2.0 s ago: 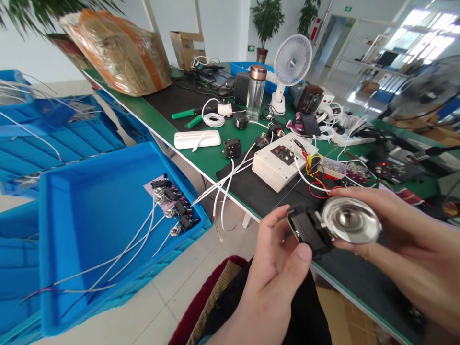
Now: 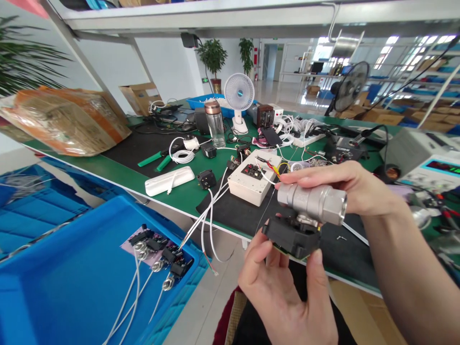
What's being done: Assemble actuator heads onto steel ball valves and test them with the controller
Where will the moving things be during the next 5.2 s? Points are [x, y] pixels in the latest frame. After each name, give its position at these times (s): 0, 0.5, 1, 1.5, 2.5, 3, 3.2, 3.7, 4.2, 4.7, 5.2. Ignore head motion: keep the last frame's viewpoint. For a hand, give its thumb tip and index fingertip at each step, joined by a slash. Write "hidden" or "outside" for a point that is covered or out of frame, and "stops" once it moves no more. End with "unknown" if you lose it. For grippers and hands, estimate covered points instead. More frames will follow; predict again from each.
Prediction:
steel ball valve with black actuator head: [305, 215] [301, 217] [296, 216] [284, 216] [295, 246] [299, 257] [300, 258] [305, 257] [309, 261] [290, 251] hidden
left hand: [313, 251]/[272, 247] [308, 251]/[266, 246] [303, 250]/[261, 242] [282, 242]/[258, 225] unknown
right hand: [317, 217]/[301, 186] [312, 220]/[296, 188] [308, 221]/[288, 188] [295, 232]/[278, 190] [351, 234]/[348, 232] [354, 251]/[342, 241] [354, 245]/[348, 235] [299, 230]/[307, 242] [299, 232]/[305, 240] [329, 215]/[330, 216] [346, 236]/[346, 241]

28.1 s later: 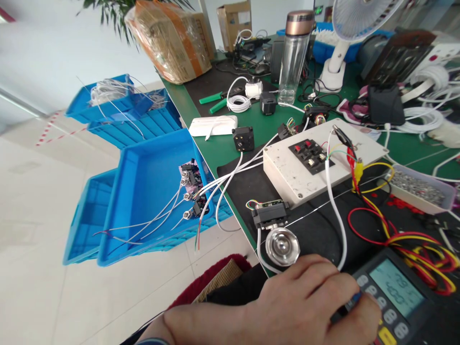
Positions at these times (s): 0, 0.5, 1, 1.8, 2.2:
left hand: [359, 323]/[378, 305] [348, 297]/[353, 296] outside [320, 160]/[320, 159] [355, 153]/[352, 155]

